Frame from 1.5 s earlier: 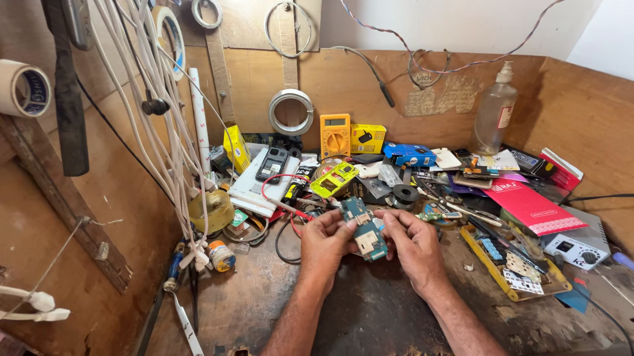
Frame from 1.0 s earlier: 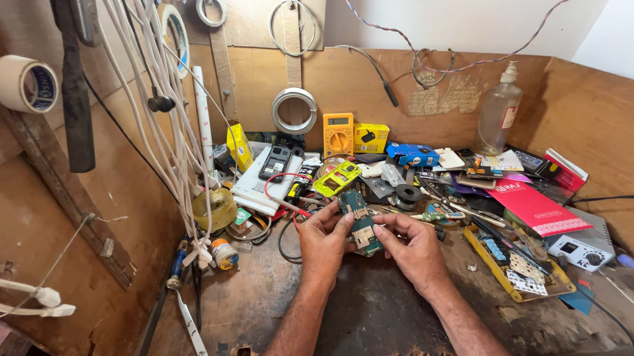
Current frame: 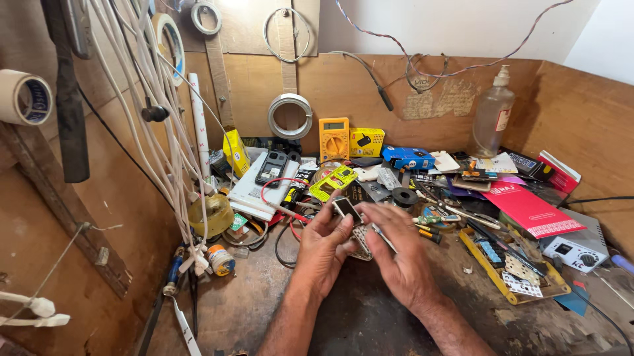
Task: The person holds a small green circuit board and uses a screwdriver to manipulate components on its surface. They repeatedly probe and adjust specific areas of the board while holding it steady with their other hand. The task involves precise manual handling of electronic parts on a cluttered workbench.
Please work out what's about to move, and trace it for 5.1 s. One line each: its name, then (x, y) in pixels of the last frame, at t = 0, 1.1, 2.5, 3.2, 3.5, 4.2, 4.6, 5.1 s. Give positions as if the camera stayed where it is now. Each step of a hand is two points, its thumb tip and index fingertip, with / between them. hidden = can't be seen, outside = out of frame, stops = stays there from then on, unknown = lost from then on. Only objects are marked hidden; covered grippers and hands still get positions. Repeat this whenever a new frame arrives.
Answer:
small green phone circuit board with screen: (350, 217) (362, 220) (361, 226) (346, 227) (348, 228) (350, 228) (355, 231) (354, 232)
yellow-green screwdriver with black cap: hidden hidden hidden hidden hidden hidden (440, 201) (427, 206)
left hand: (348, 219)/(340, 192) (363, 226)/(358, 197) (369, 227)/(363, 204) (333, 209)/(349, 202) (338, 211)/(351, 203) (342, 212)/(352, 204) (348, 214)/(356, 205) (345, 215)/(348, 197)
right hand: (368, 234)/(364, 206) (376, 192)/(383, 183) (374, 215)/(371, 215) (422, 235)/(432, 228) (423, 238)/(437, 237) (428, 231)/(430, 226) (442, 198)/(443, 191) (411, 202)/(420, 212)

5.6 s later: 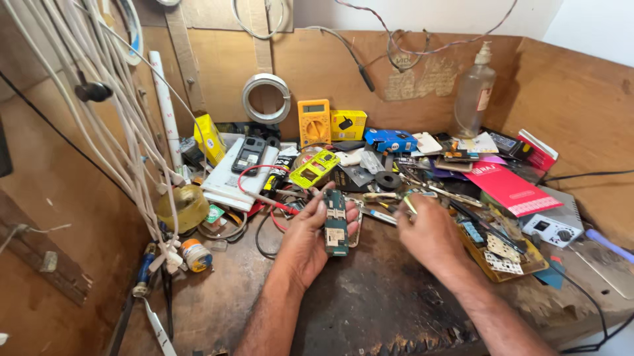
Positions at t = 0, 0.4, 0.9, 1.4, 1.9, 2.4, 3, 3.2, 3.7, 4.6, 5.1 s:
small green phone circuit board with screen: (336, 223) (342, 224) (346, 229) (346, 230) (345, 226) (341, 225) (343, 227) (343, 224) (339, 209) (346, 209) (337, 207)
yellow-green screwdriver with black cap: (410, 206) (379, 183) (380, 196) (377, 200) (391, 195) (386, 200) (383, 201) (381, 200) (397, 197) (383, 208) (359, 227)
left hand: (322, 201)/(332, 183) (330, 205)/(334, 182) (338, 211)/(346, 185) (338, 212)/(346, 187) (336, 209)/(340, 187) (333, 209)/(343, 197) (334, 211)/(347, 200) (334, 208)/(343, 192) (342, 206)/(334, 185) (345, 204)/(319, 180) (340, 202)/(329, 185)
right hand: (394, 208)/(404, 205) (401, 166)/(379, 176) (363, 196)/(365, 193) (359, 199)/(363, 196) (376, 192)/(375, 189) (371, 196)/(373, 196) (366, 200)/(370, 199) (362, 200)/(364, 200) (402, 188)/(387, 193) (355, 215)/(355, 215) (349, 226)/(356, 220)

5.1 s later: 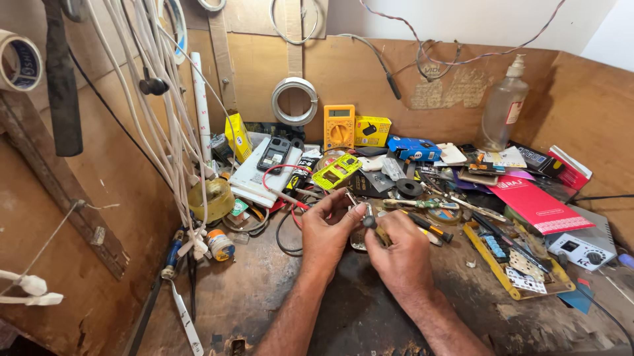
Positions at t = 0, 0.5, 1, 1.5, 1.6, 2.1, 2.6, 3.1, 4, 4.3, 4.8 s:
small green phone circuit board with screen: (358, 211) (354, 210) (353, 198) (356, 209) (356, 209) (369, 230) (372, 235) stops
yellow-green screwdriver with black cap: (379, 231) (413, 215) (403, 220) (406, 212) (406, 212) (426, 215) (414, 212) (411, 213) (413, 212) (411, 212) (405, 213)
left hand: (362, 205)/(351, 188) (355, 206)/(355, 198) (353, 200)/(351, 182) (333, 193)/(343, 178) (333, 194)/(343, 176) (354, 205)/(363, 191) (363, 215)/(369, 196) (363, 215)/(369, 196) (370, 224)/(367, 194) (370, 225)/(370, 202) (370, 225)/(368, 197)
right hand: (369, 230)/(376, 224) (388, 213)/(381, 216) (371, 221)/(370, 212) (383, 218)/(377, 221) (381, 218)/(376, 222) (439, 198)/(413, 197) (395, 208)/(395, 202) (391, 210)/(392, 204) (393, 208)/(392, 204) (392, 208)/(392, 203) (386, 215)/(386, 208)

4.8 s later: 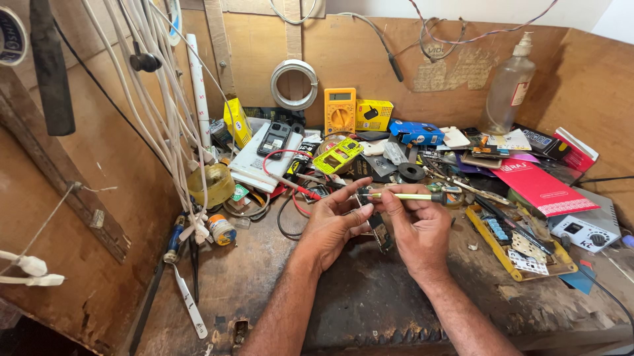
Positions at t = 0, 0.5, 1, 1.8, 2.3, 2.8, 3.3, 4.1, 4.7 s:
small green phone circuit board with screen: (374, 220) (371, 220) (373, 220) (374, 220) (350, 193) (355, 192) (368, 181) (383, 175) (379, 185)
yellow-green screwdriver with black cap: (406, 196) (405, 195) (406, 195) (406, 192) (407, 194) (387, 205) (399, 195) (413, 197) (419, 195)
left hand: (370, 208)/(368, 180) (366, 210)/(365, 182) (367, 209)/(368, 182) (369, 207)/(370, 179) (353, 186)/(337, 164) (358, 188)/(343, 164) (365, 187)/(341, 169) (369, 191)/(358, 180) (364, 201)/(361, 182)
right hand: (386, 197)/(386, 191) (386, 195)/(383, 191) (385, 193)/(381, 190) (384, 192)/(381, 189) (398, 189)/(385, 193) (360, 212)/(360, 191) (377, 198)/(372, 182) (408, 187)/(395, 183) (400, 188)/(393, 188)

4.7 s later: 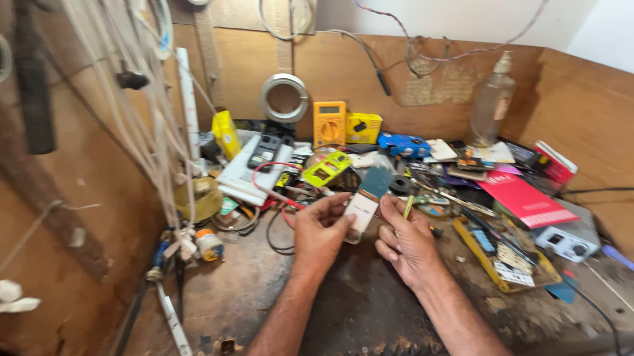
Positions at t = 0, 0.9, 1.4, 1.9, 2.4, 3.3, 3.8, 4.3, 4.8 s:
yellow-green screwdriver with black cap: (407, 209) (419, 213) (424, 212) (423, 210) (419, 209) (411, 199) (411, 200) (412, 196) (407, 197)
left hand: (353, 214)/(350, 196) (359, 230)/(354, 198) (358, 230)/(349, 197) (353, 231)/(348, 203) (349, 229)/(346, 201) (352, 220)/(347, 191) (345, 224)/(347, 196) (348, 218)/(347, 182) (360, 214)/(352, 173)
right hand: (388, 201)/(381, 201) (388, 205)/(388, 214) (394, 206)/(397, 199) (393, 203)/(393, 197) (394, 203)/(393, 196) (384, 198)/(390, 184) (384, 202)/(389, 181) (384, 197)/(388, 175) (380, 199)/(382, 178)

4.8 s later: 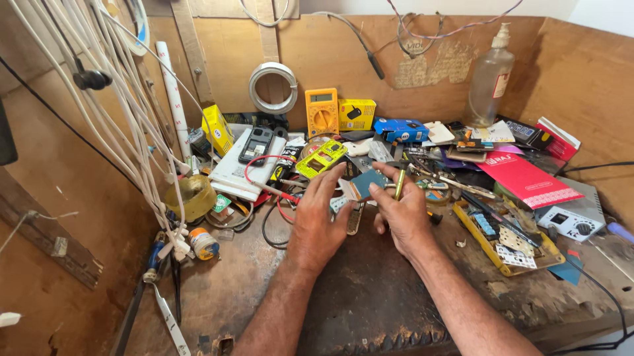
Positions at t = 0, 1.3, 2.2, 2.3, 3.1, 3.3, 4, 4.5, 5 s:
small green phone circuit board with screen: (359, 191) (353, 191) (347, 189) (346, 189) (359, 193) (362, 194) (351, 204) (348, 205) (345, 208)
left hand: (352, 204)/(341, 163) (352, 212)/(331, 162) (345, 208)/(327, 165) (345, 209)/(329, 166) (359, 212)/(343, 170) (361, 220)/(353, 176) (351, 204)/(340, 162) (343, 194)/(340, 167) (337, 191)/(340, 165)
right hand: (372, 187)/(374, 166) (376, 184)/(370, 168) (372, 180)/(372, 177) (371, 188)/(372, 185) (384, 179)/(379, 181) (378, 183)/(376, 185) (433, 166)/(399, 164) (378, 179)/(375, 173) (373, 185)/(373, 181)

